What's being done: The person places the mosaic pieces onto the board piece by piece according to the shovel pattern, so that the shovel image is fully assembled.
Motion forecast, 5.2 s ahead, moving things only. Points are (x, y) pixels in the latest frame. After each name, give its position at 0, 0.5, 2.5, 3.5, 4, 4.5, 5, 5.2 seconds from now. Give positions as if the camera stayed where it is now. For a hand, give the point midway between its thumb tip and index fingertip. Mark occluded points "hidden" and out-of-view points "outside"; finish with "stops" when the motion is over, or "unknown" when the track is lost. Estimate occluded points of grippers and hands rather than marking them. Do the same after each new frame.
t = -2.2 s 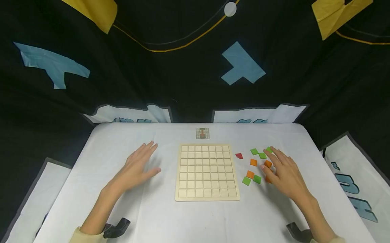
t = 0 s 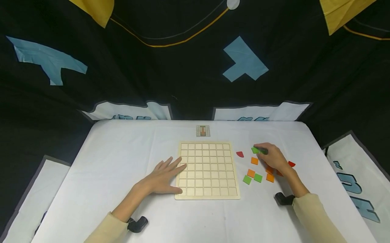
green square tile: (255, 151) (254, 150) (213, 146) stops
right hand: (250, 150) (249, 150) (209, 146) (211, 144) (235, 142) (255, 150) (258, 154) (258, 154)

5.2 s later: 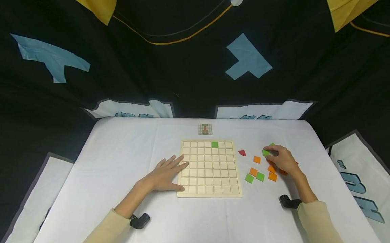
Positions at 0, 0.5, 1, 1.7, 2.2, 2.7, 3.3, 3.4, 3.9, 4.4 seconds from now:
green square tile: (266, 153) (263, 151) (249, 143) (221, 140) (210, 144) stops
right hand: (260, 153) (257, 151) (243, 142) (215, 140) (204, 143) (201, 144) (201, 144) (202, 144) (221, 138) (247, 138)

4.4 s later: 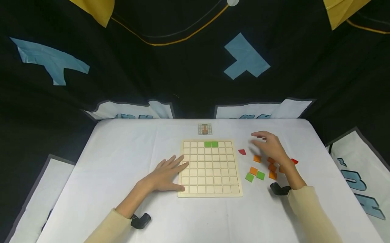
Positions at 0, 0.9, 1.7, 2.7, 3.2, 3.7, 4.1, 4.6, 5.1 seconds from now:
green square tile: (273, 145) (273, 145) (265, 142) (223, 137) (209, 141) (201, 143) stops
right hand: (246, 138) (266, 145) (259, 141) (217, 136) (203, 139) (195, 143) stops

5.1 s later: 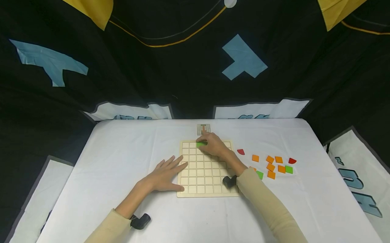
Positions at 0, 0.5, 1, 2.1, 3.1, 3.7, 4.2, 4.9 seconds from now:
orange square tile: (255, 158) (255, 158) hidden (256, 158) (234, 149) (212, 148) (208, 151) (207, 151)
right hand: (194, 144) (205, 139) (229, 139) (250, 157) (228, 148) (207, 148) (203, 150) (202, 150)

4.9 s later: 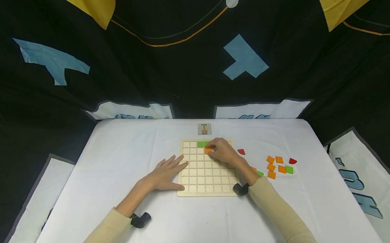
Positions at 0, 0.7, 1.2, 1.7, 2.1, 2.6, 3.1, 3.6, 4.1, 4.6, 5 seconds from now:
orange square tile: (279, 160) (279, 160) (279, 160) (279, 160) (279, 160) (279, 160) (279, 159) (277, 157) (260, 149) (235, 146) (216, 150)
right hand: (203, 150) (203, 149) (221, 143) (249, 142) (266, 149) (273, 156) (274, 160) (272, 158) (256, 149) (231, 146) (211, 150)

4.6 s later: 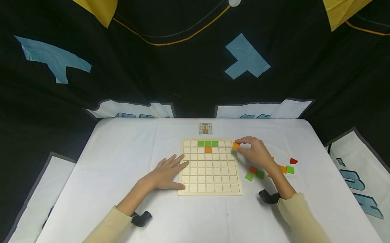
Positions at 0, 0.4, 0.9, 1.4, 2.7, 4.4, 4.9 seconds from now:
orange square tile: (236, 146) (217, 150) (211, 154) (210, 156) stops
right hand: (231, 145) (212, 149) (206, 153) (205, 156) (204, 156) (249, 169) (248, 169)

